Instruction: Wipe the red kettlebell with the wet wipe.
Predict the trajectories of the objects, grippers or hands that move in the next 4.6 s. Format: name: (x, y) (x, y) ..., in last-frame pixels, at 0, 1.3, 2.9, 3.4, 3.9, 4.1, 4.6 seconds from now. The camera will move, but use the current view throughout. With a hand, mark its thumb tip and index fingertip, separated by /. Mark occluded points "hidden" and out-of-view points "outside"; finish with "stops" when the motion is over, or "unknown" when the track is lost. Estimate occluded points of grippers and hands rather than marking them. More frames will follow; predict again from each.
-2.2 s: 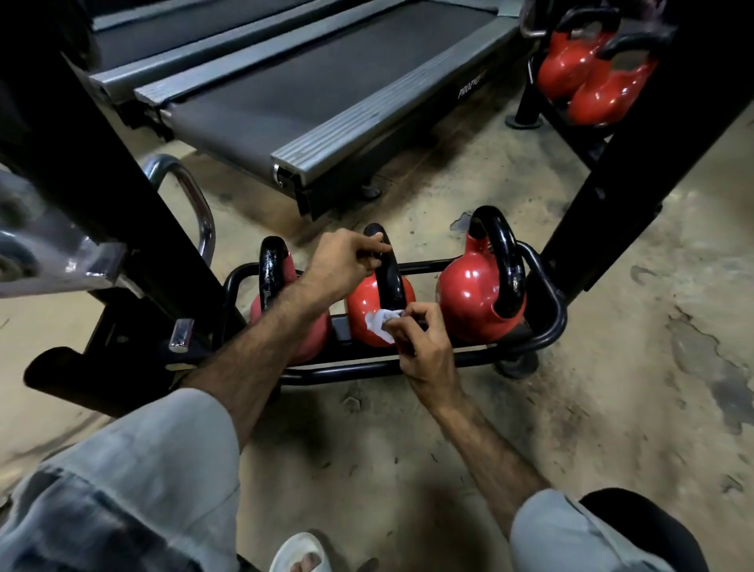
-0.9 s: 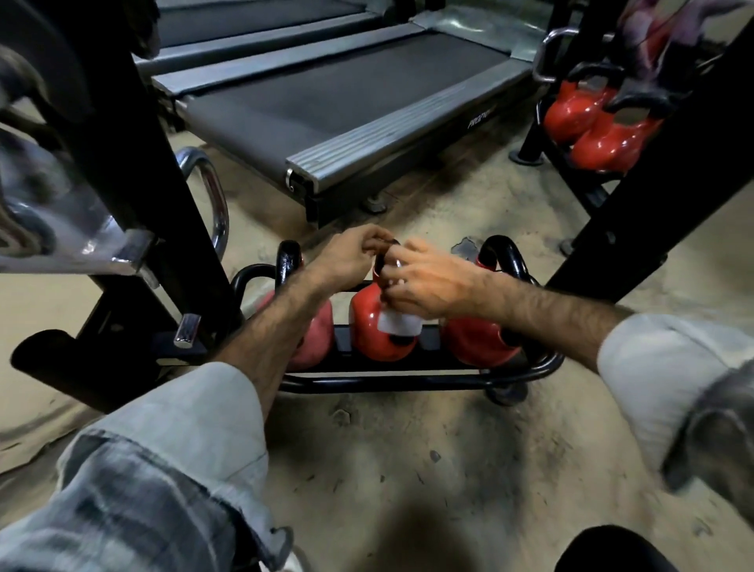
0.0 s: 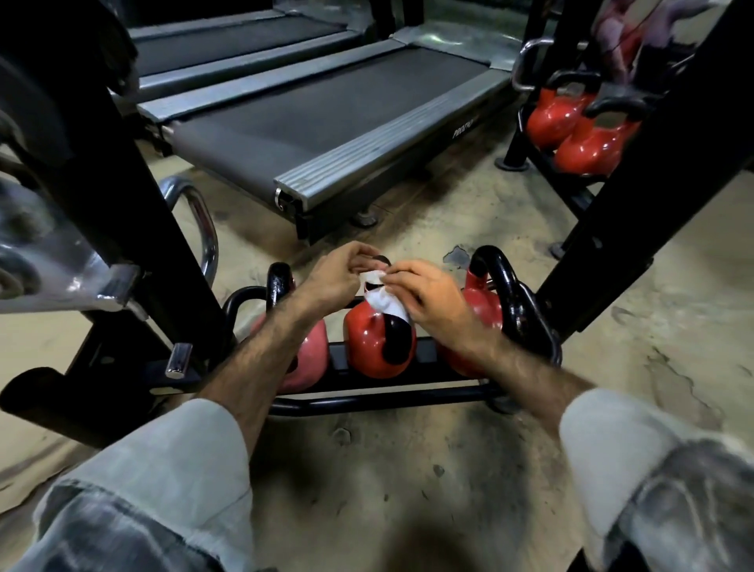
white wet wipe: (384, 297) (399, 295) hidden (378, 268) (375, 252) (375, 259) (379, 260)
left hand: (352, 281)/(376, 258) (387, 300)/(377, 284) (398, 298)/(390, 277) (399, 298)/(390, 279) (396, 301)/(394, 268) (395, 301)/(393, 262) (395, 300)/(390, 259)
right hand: (392, 285)/(385, 279) (403, 295)/(405, 284) unknown

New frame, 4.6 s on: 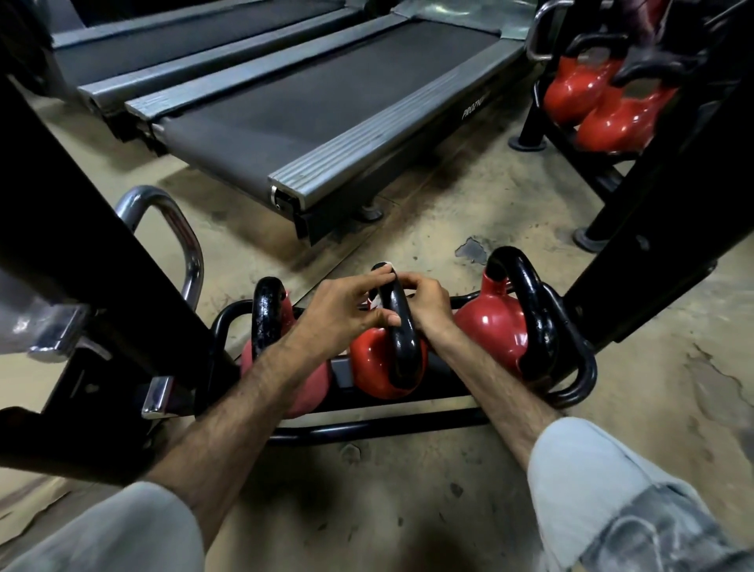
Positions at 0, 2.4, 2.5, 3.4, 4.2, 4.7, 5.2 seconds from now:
white wet wipe: (383, 267) hidden (364, 276) (485, 345) (569, 346) (553, 372) (554, 363)

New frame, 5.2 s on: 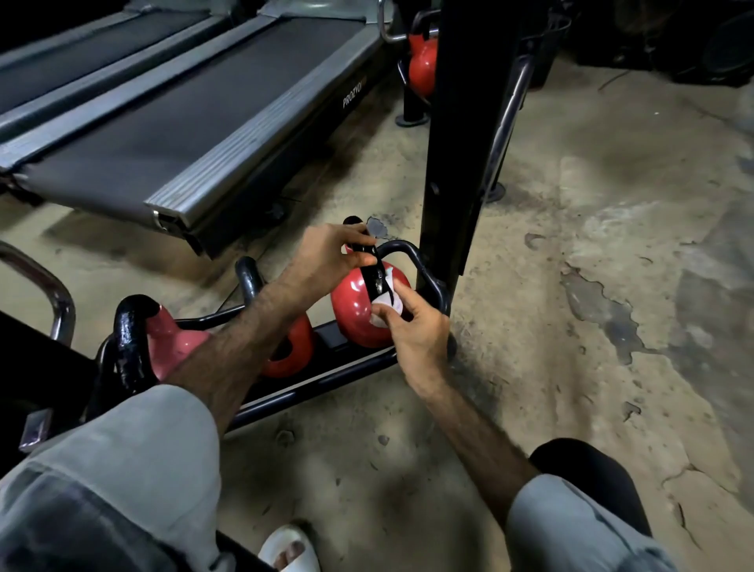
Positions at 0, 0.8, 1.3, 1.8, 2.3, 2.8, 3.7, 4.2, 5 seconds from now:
white wet wipe: (386, 303) (382, 271) (393, 283) (365, 278) hidden hidden (391, 264) (382, 244) (357, 220)
left hand: (372, 259)/(373, 236) (357, 251)/(368, 237) (360, 252)/(368, 238) (343, 244)/(363, 236) (338, 240)/(357, 234) (336, 246)/(363, 239) (337, 250)/(361, 239) (370, 268)/(371, 248) (371, 267)/(365, 247)
right hand: (372, 303)/(392, 275) (395, 291)/(388, 277) (396, 292)/(394, 279) (388, 279)/(369, 277) (383, 324)/(387, 319) (368, 300)/(369, 299) (392, 275)/(390, 264) (378, 261)/(372, 253) (365, 224)/(361, 220)

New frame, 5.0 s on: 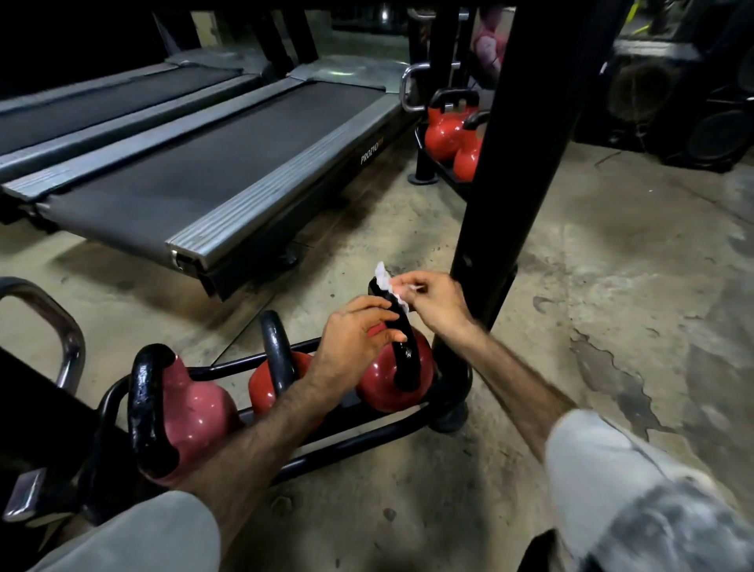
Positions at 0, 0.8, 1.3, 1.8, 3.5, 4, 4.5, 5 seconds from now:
white wet wipe: (388, 284) hidden hidden (386, 300) (367, 300) (364, 295) (396, 285) (389, 279)

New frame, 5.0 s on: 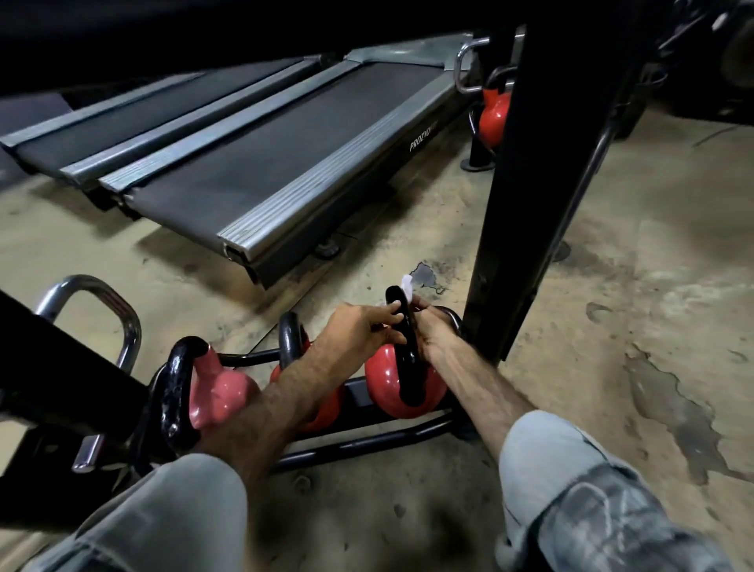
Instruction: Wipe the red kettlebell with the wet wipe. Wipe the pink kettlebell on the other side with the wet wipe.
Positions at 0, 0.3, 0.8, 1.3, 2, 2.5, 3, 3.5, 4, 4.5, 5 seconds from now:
white wet wipe: (406, 288) (390, 282) (382, 307) (378, 303) hidden hidden hidden hidden outside outside outside
right hand: (398, 296)/(396, 299) (412, 289)/(398, 285) (391, 287)/(389, 304) (402, 285)/(383, 296) unknown

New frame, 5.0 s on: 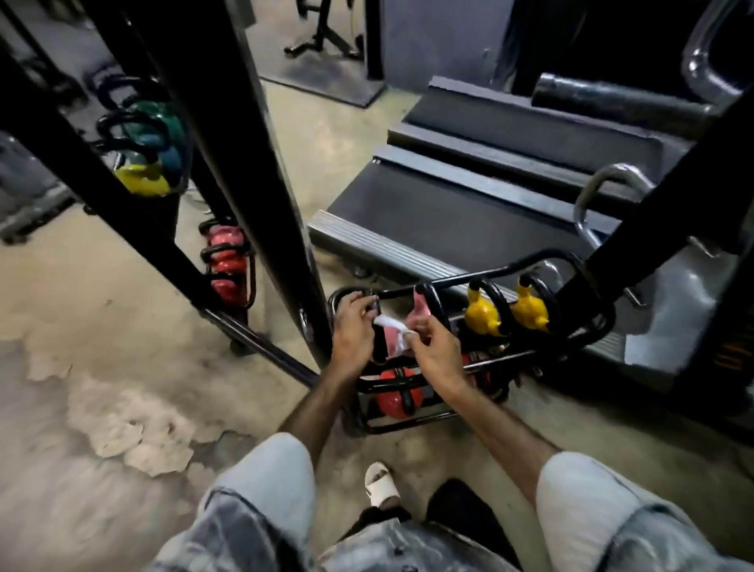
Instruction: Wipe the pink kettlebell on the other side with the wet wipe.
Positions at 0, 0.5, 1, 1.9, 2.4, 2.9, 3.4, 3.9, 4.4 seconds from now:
white wet wipe: (395, 331) (386, 339) (387, 341) (386, 348) (382, 333) (368, 347) (383, 340) stops
left hand: (364, 311)/(369, 299) (383, 307)/(380, 299) (380, 308)/(380, 297) (382, 310)/(375, 303) (381, 308)/(375, 300) (384, 309)/(376, 299) (387, 310)/(380, 302) (380, 309)/(376, 298) (377, 309)/(376, 299)
right hand: (406, 334)/(407, 328) (396, 356)/(387, 341) (387, 352)/(388, 343) (384, 357)/(390, 350) (382, 345)/(386, 334) (377, 347)/(373, 346) (391, 336)/(386, 328) (394, 343)/(386, 342) (389, 333)/(382, 340)

